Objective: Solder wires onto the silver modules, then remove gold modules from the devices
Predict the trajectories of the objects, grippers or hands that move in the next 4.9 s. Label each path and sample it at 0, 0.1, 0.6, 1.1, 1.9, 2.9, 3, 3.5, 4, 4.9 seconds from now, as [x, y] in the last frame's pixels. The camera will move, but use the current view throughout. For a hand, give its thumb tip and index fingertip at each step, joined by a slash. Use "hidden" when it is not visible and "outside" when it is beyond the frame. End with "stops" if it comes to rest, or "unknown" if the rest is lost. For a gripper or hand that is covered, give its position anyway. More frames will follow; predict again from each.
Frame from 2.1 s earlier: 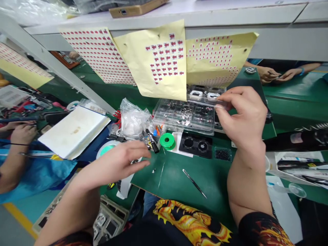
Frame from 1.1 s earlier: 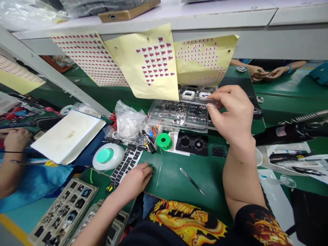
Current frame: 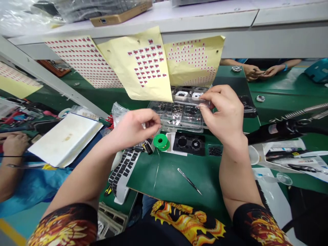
left hand: [160, 126]/[159, 128] [166, 115]/[165, 116] [171, 109]/[172, 110] [162, 108]/[164, 108] [154, 116]/[155, 117] [169, 108]/[170, 109] [169, 108]/[170, 108] [169, 108]/[170, 109] [170, 108]/[170, 109] [172, 110]/[171, 109]
right hand: [205, 103]/[199, 100] [206, 103]/[199, 99] [208, 100]/[200, 97] [208, 101]/[201, 97] [209, 100]/[202, 97] stops

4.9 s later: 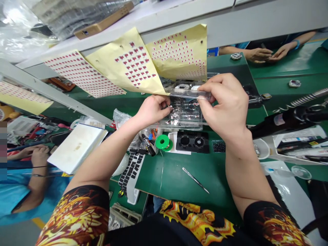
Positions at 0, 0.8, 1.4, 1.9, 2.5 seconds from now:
clear plastic tray of silver modules: [182, 90] [181, 89] [176, 96] [172, 105] [177, 103]
left hand: [169, 110]/[168, 109] [165, 120]/[164, 119] [160, 130]/[159, 124] [160, 129]/[159, 124] [165, 128]/[165, 124]
right hand: [206, 95]/[197, 93] [205, 94]/[197, 91] [201, 99]/[193, 95] [210, 115]/[202, 113] [216, 114]/[208, 112]

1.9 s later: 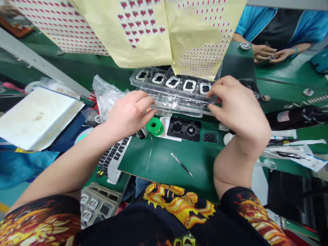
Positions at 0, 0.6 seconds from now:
left hand: [154, 110]/[154, 104] [161, 109]/[161, 105]

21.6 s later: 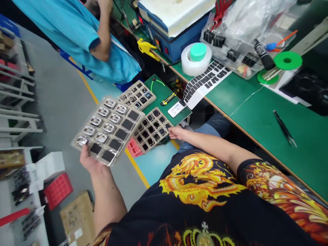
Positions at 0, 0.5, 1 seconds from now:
beige tray of silver modules and black squares: [108, 130] [107, 135] [105, 140]
beige tray of black devices: [152, 128] [152, 134] [157, 135]
right hand: [167, 128]/[168, 130] [165, 131]/[166, 132] [174, 139]/[169, 133]

